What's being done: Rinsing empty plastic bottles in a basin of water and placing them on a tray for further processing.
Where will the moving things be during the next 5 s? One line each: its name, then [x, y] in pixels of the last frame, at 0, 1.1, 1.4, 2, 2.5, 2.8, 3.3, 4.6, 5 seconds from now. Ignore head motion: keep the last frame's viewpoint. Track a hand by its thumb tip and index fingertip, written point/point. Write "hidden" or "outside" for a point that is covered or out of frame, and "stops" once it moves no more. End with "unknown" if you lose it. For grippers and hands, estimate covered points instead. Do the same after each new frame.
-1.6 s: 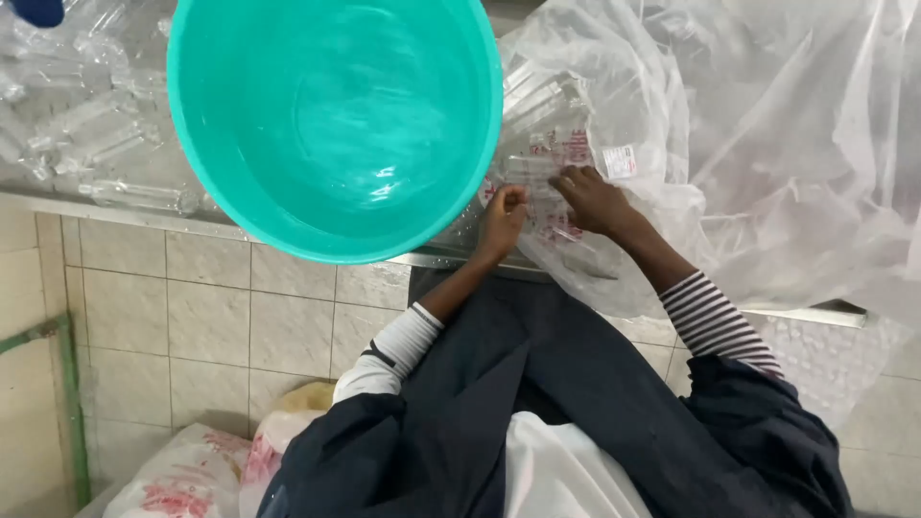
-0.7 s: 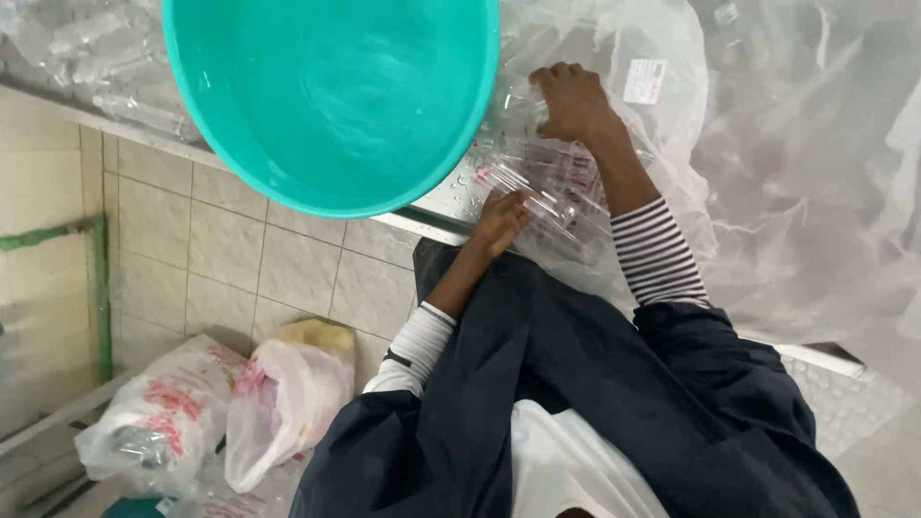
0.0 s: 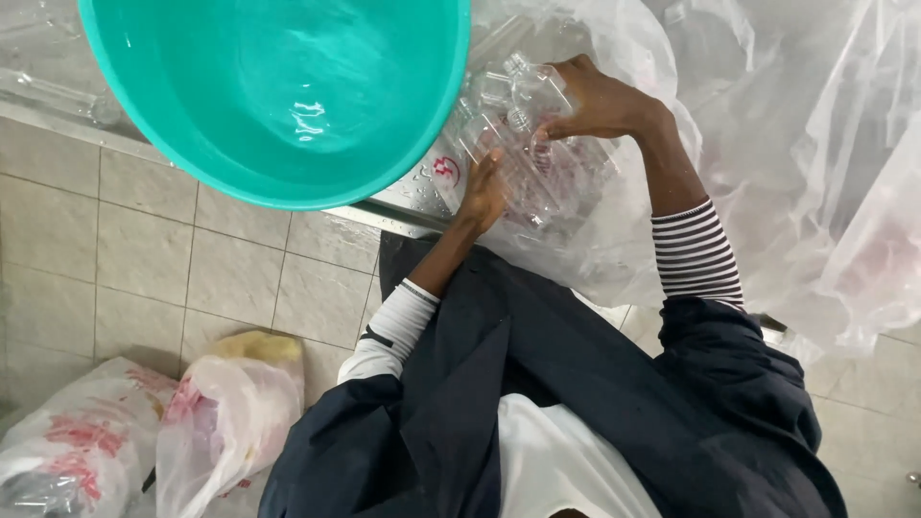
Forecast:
bunch of clear plastic bottles: [518, 144] [522, 142] [522, 138] [344, 54] [267, 3] outside outside outside outside
left hand: [500, 152]/[501, 123] [510, 144]/[485, 139] [504, 137]/[503, 127] [337, 64]/[292, 3] outside outside outside outside outside
right hand: [533, 137]/[533, 67] [557, 131]/[573, 94] [528, 119]/[559, 71] [395, 87]/outside outside outside [320, 3]/[388, 2] outside outside

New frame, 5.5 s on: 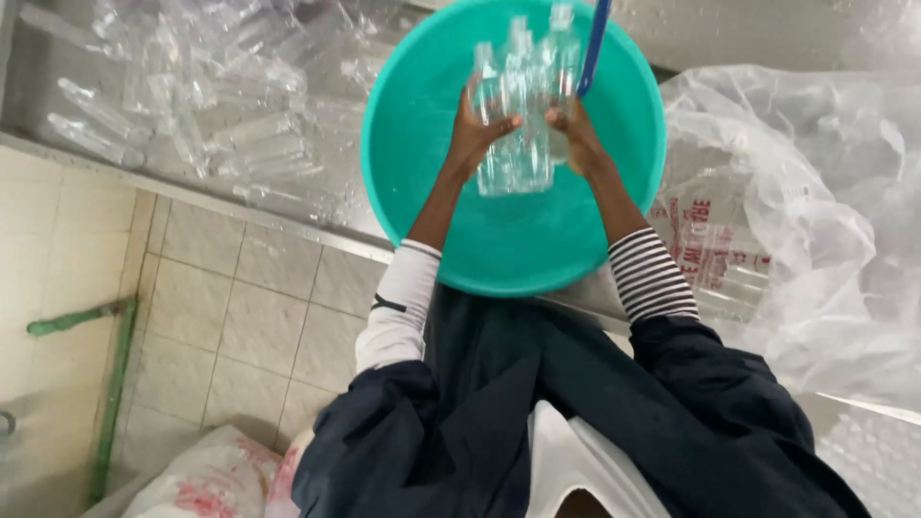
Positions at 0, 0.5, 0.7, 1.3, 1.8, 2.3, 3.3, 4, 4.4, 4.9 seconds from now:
bunch of clear plastic bottles: [522, 108] [537, 123] [517, 171] [509, 140] [498, 180] [496, 176] [570, 206] [169, 122] outside hidden
left hand: [519, 119]/[479, 73] [529, 155]/[474, 61] [506, 180]/[482, 118] [496, 166]/[483, 88] [473, 172]/[489, 164] [449, 148]/[524, 171] [479, 173]/[542, 221] [137, 149]/[156, 117] outside/[91, 8] [329, 40]/[322, 24]
right hand: [549, 115]/[553, 75] [552, 147]/[585, 83] [527, 183]/[549, 144] [531, 159]/[551, 108] [499, 160]/[552, 142] [467, 119]/[515, 125] [563, 136]/[574, 145] [239, 139]/[257, 109] [432, 131]/[438, 118] [494, 112]/[519, 59]

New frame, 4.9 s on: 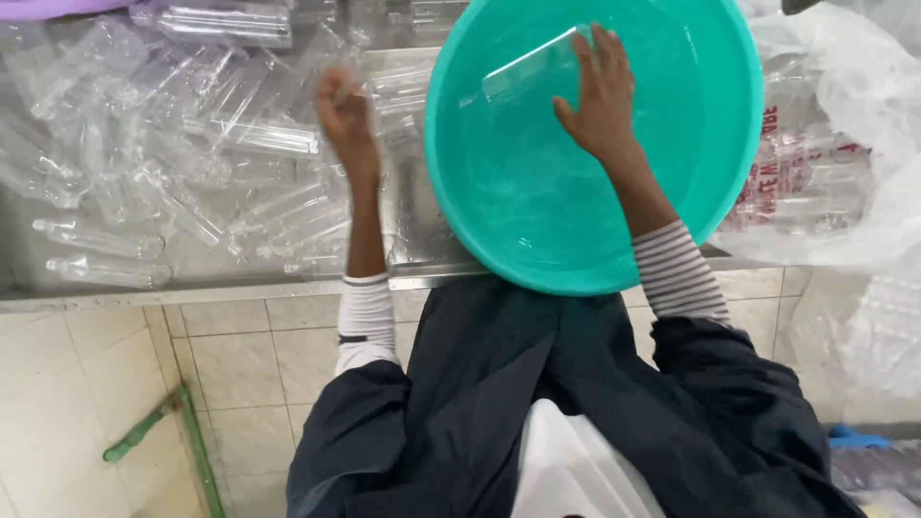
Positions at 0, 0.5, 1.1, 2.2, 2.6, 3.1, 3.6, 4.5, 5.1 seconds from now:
clear plastic bottle: [530, 69] [590, 62] [566, 176] [694, 163] [394, 153] hidden hidden hidden hidden
large translucent plastic bag with red print: [835, 144] [835, 144] [835, 144] [835, 144] [835, 144] [835, 144] outside outside outside
bunch of clear plastic bottles: hidden hidden hidden hidden hidden hidden hidden [776, 98] [747, 116]
left hand: [357, 90]/[333, 71] [463, 179]/[407, 147] [570, 223]/[556, 179] [731, 188]/[729, 138] [373, 142]/[281, 133] [528, 67]/[521, 32] [909, 60]/[912, 45] [849, 115]/[814, 75] [788, 139]/[748, 86]
right hand: [554, 100]/[576, 34] [556, 94]/[591, 51] [602, 154]/[553, 157] [756, 221]/[713, 231] [758, 201]/[718, 206] [811, 140]/[796, 146] outside [891, 117]/[908, 86] [871, 141]/[866, 108]

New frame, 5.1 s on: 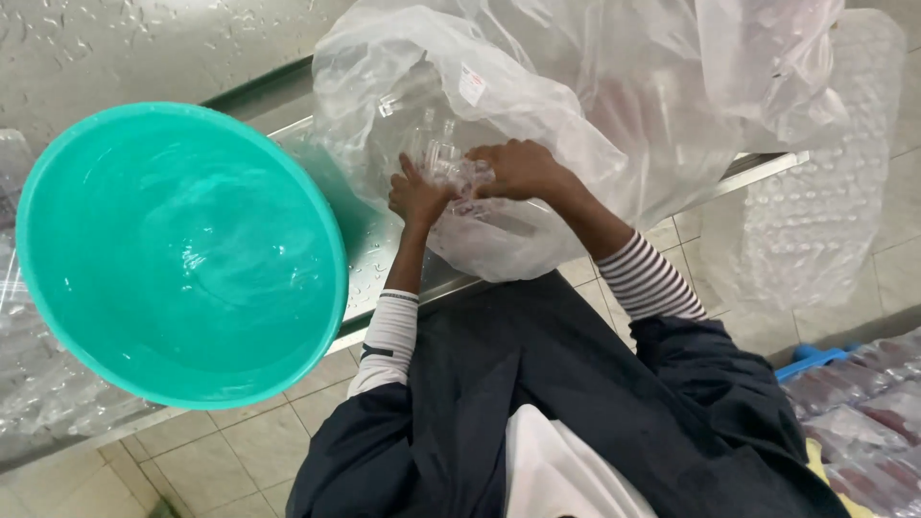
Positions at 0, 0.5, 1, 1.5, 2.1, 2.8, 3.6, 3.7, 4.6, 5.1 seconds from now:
bunch of clear plastic bottles: [449, 161] [459, 156] [487, 162] [470, 174] [356, 200] [184, 268] [184, 268] [184, 268] [184, 268] hidden
bunch of clear plastic bottles: hidden hidden hidden hidden hidden [419, 230] [477, 182] [463, 172] [309, 242] [130, 251]
left hand: [458, 189]/[400, 154] [445, 189]/[391, 174] [472, 175]/[396, 150] [462, 181]/[415, 177] [277, 301]/[229, 212] [370, 225]/[371, 205] [469, 213]/[424, 170] [465, 217]/[398, 167] [376, 293]/[281, 232] [211, 307]/[173, 293]
right hand: [473, 196]/[470, 160] [511, 190]/[495, 131] [528, 164]/[542, 120] [463, 150]/[483, 120] [371, 227]/[324, 158] [478, 169]/[478, 172] [517, 225]/[494, 167] [495, 201]/[496, 141] [396, 212]/[347, 184] [358, 169]/[357, 159]

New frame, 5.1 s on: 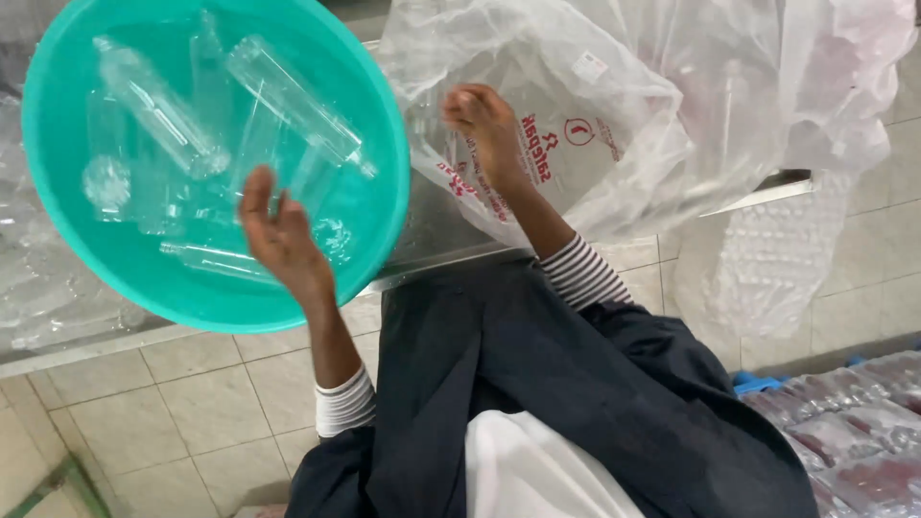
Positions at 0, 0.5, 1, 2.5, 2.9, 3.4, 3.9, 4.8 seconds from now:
large translucent plastic bag with red print: [633, 108] [653, 73] outside [560, 91] stops
bunch of clear plastic bottles: hidden hidden hidden [557, 119] [356, 176] [259, 193] [250, 198] hidden
clear plastic bottle: hidden hidden hidden hidden hidden [324, 188] [380, 222] [327, 148]
left hand: [294, 200]/[251, 176] [541, 74]/[537, 76] [551, 12]/outside [567, 153]/[499, 100] [322, 196]/[283, 148] [231, 199]/[177, 185] [249, 249]/[137, 224] [247, 249]/[202, 200]
right hand: [460, 95]/[454, 88] [609, 24]/[601, 49] outside [598, 82]/[571, 71] [396, 122]/[355, 74] [277, 143]/[280, 97] [333, 200]/[339, 155] [305, 141]/[308, 96]

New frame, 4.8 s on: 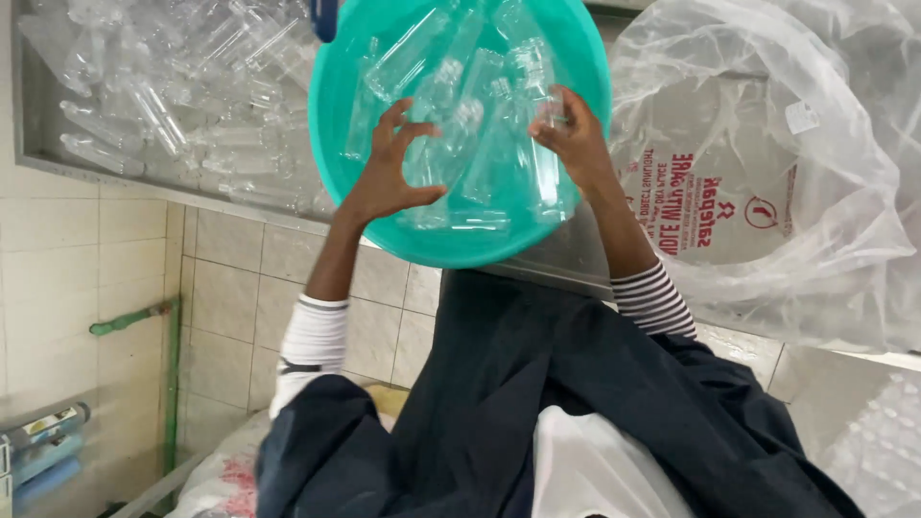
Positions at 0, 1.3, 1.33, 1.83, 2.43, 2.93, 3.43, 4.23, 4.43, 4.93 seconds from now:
bunch of clear plastic bottles: [475, 129] [480, 120] [482, 121] [468, 135] [466, 136] [463, 141] [478, 138] [439, 25] [452, 55] [466, 67]
left hand: [447, 190]/[438, 137] [486, 110]/[461, 76] [486, 110]/[462, 78] [470, 103]/[448, 84] [459, 90]/[439, 90] [465, 91]/[445, 100] [462, 102]/[489, 102] [415, 101]/outside [424, 117]/[383, 13] [461, 158]/[416, 58]
right hand: [534, 123]/[549, 89] [501, 92]/[543, 95] [500, 91]/[543, 94] [490, 100]/[534, 99] [492, 99]/[536, 97] [486, 102]/[530, 97] [496, 110]/[511, 105] [487, 67]/outside [498, 94]/[505, 89] [490, 104]/[516, 47]

